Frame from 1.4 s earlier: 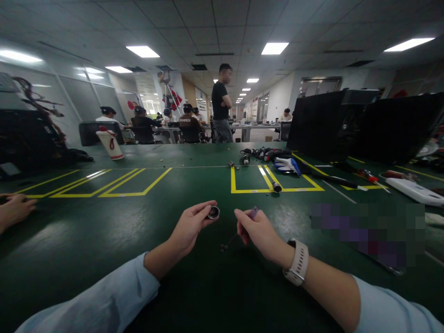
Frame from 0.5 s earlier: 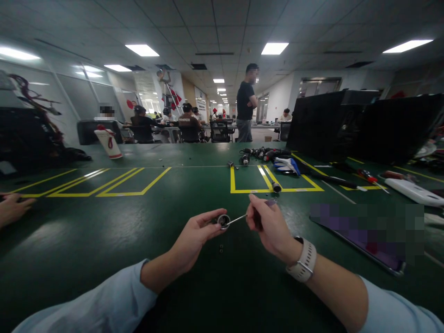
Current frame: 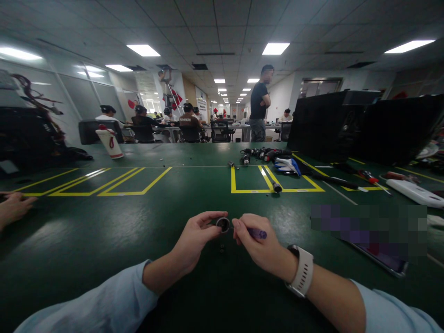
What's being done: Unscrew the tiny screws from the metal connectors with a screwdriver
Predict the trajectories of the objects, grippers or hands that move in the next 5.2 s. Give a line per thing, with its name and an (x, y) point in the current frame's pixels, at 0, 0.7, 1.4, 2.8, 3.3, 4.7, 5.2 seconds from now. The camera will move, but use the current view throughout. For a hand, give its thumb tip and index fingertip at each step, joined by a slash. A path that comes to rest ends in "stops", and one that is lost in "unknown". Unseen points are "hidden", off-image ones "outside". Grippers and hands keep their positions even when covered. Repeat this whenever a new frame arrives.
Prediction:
round metal connector: (223, 225) (220, 228) (219, 228) (218, 224) (217, 221) stops
small purple-handled screwdriver: (248, 231) (244, 234) (244, 235) (243, 229) (248, 222) (241, 232) (243, 229)
left hand: (224, 229)/(227, 214) (224, 226)/(225, 218) (225, 226)/(225, 217) (220, 224)/(222, 214) (221, 223)/(220, 212) stops
right hand: (234, 222)/(238, 242) (229, 229)/(234, 251) (230, 228)/(234, 248) (225, 226)/(234, 249) (238, 213)/(237, 233) (227, 222)/(234, 246) (225, 223)/(235, 247)

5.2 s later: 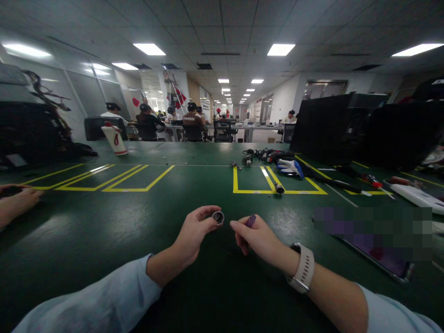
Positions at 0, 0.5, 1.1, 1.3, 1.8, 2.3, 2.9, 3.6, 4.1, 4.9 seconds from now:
round metal connector: (218, 217) (219, 219) (220, 224) (220, 224) (216, 216) (213, 191) (213, 190) (219, 198) stops
small purple-handled screwdriver: (246, 228) (248, 224) (243, 233) (244, 234) (243, 232) (244, 197) (237, 198) stops
left hand: (221, 220)/(221, 209) (221, 220)/(221, 211) (223, 221)/(225, 214) (222, 221)/(226, 213) (219, 213)/(222, 207) (215, 196)/(216, 186) (223, 194)/(218, 193) (224, 200)/(222, 202) stops
right hand: (228, 222)/(237, 245) (237, 217)/(237, 235) (231, 229)/(230, 242) (231, 229)/(230, 243) (233, 229)/(229, 239) (240, 192)/(235, 194) (231, 193)/(231, 197) (230, 196)/(230, 202) (231, 196)/(232, 201) (234, 194)/(232, 199)

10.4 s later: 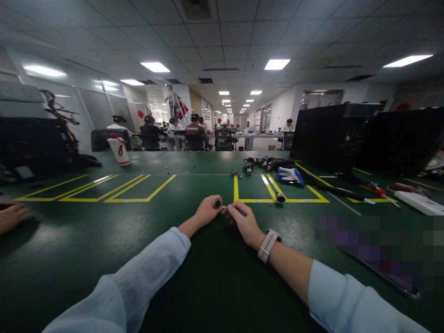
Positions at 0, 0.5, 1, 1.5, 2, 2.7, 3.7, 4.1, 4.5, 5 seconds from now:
right hand: (228, 207)/(226, 212) (235, 203)/(233, 208) (231, 205)/(231, 210) (232, 206)/(232, 210) (237, 203)/(235, 208) (236, 202)/(234, 206) (234, 204)/(233, 211) stops

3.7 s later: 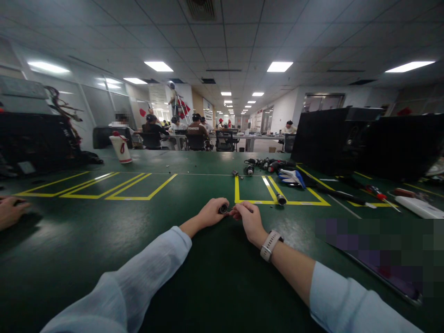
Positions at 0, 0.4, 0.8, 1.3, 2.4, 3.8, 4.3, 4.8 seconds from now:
left hand: (228, 214)/(227, 211) (229, 213)/(226, 212) (226, 213)/(226, 213) (228, 214)/(225, 213) (226, 213)/(223, 212) (219, 217)/(225, 210) (220, 212)/(226, 205) (220, 213)/(226, 206)

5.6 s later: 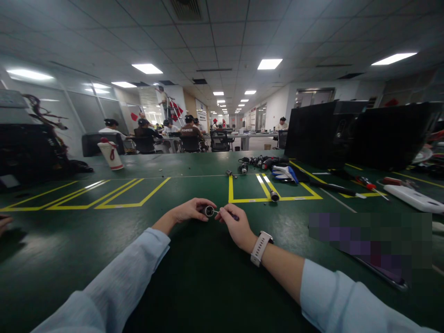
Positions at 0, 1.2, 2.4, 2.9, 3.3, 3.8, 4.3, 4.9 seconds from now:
round metal connector: (209, 211) (208, 210) (209, 206) (208, 204) (207, 203) (207, 202) (210, 213) (241, 195)
small purple-handled screwdriver: (228, 215) (226, 213) (218, 226) (226, 217) (224, 216) (223, 217) (219, 214) (246, 195)
left hand: (207, 221)/(216, 208) (207, 222)/(214, 209) (209, 218)/(212, 205) (208, 216)/(213, 203) (208, 214)/(213, 202) (207, 210)/(212, 200) (210, 225)/(215, 213) (208, 204)/(210, 199)
right hand: (220, 209)/(220, 220) (220, 206)/(220, 216) (211, 221)/(211, 228) (219, 213)/(218, 221) (218, 214)/(217, 221) (217, 215)/(216, 220) (217, 223)/(212, 215) (243, 198)/(243, 195)

